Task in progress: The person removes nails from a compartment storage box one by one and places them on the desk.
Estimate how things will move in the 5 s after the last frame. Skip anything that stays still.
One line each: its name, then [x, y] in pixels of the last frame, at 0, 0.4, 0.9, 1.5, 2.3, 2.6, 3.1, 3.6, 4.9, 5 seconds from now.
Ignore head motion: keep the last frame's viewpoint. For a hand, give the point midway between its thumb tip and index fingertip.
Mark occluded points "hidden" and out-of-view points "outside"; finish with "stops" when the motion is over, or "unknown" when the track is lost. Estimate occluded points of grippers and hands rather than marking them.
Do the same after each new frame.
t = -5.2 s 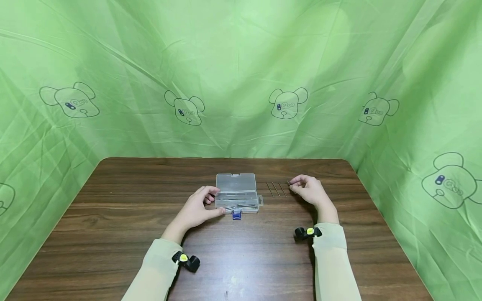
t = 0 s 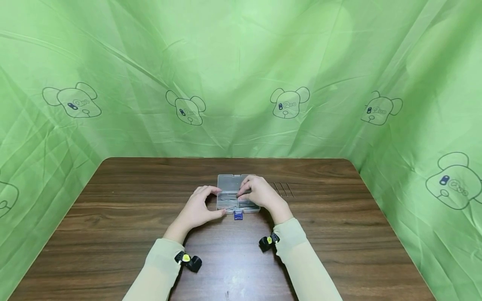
thin metal nail: hidden hidden hidden hidden [237, 195] [237, 195] [237, 194] [238, 193] [297, 181] [298, 184]
right hand: [235, 199] [237, 200] [237, 200] [238, 200] [238, 199] [238, 197] [239, 196] [239, 194] [299, 184] [300, 186]

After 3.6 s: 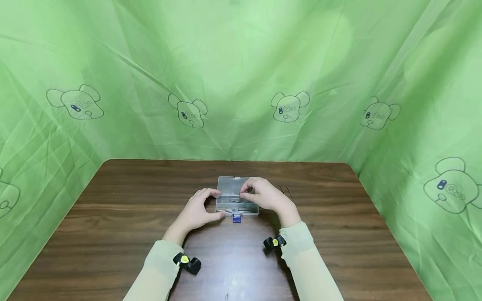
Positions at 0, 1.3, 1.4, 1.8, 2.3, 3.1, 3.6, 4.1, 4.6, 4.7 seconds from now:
thin metal nail: [238, 196] [297, 184] [297, 187] [295, 191] stops
right hand: [240, 196] [299, 187] [300, 189] [297, 193] [296, 193] [291, 185] [270, 188] [247, 192] [238, 199] [238, 201]

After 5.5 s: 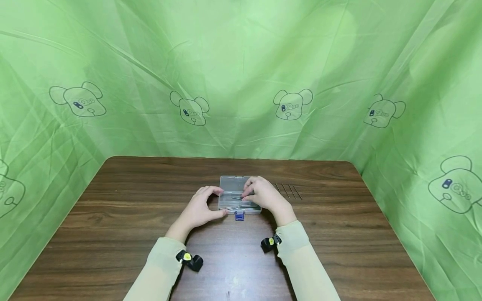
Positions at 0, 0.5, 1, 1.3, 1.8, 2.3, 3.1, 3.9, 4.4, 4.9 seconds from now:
thin metal nail: hidden hidden hidden hidden hidden [240, 195] [243, 186] [279, 172] [299, 179] [302, 187]
right hand: [241, 201] [241, 200] [241, 200] [241, 199] [241, 200] [240, 197] [244, 188] [282, 177] [301, 184] [304, 189]

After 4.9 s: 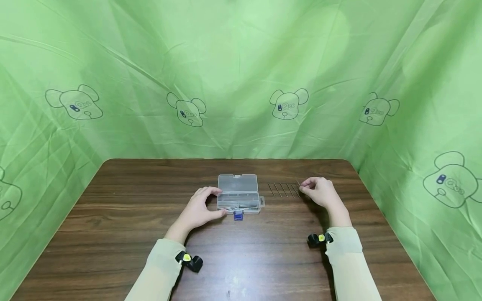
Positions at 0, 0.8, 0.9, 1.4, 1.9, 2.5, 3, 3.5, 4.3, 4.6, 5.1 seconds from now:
right hand: [302, 188] [304, 192] [304, 192] [303, 192] [304, 190] [292, 185] [260, 183] [238, 187] [232, 199] stops

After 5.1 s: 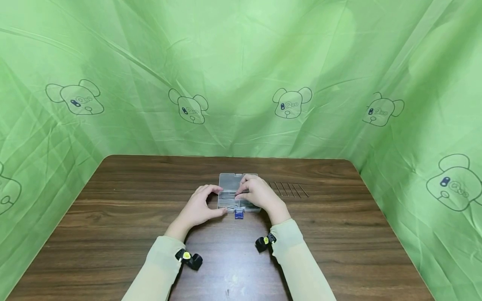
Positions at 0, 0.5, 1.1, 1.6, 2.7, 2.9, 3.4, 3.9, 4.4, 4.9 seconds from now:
thin metal nail: hidden hidden [236, 195] [231, 191] [266, 174] [275, 175] [298, 178] [310, 184] [310, 189] [310, 189]
right hand: [234, 199] [234, 199] [236, 197] [231, 193] [270, 180] [279, 181] [302, 184] [313, 189] stops

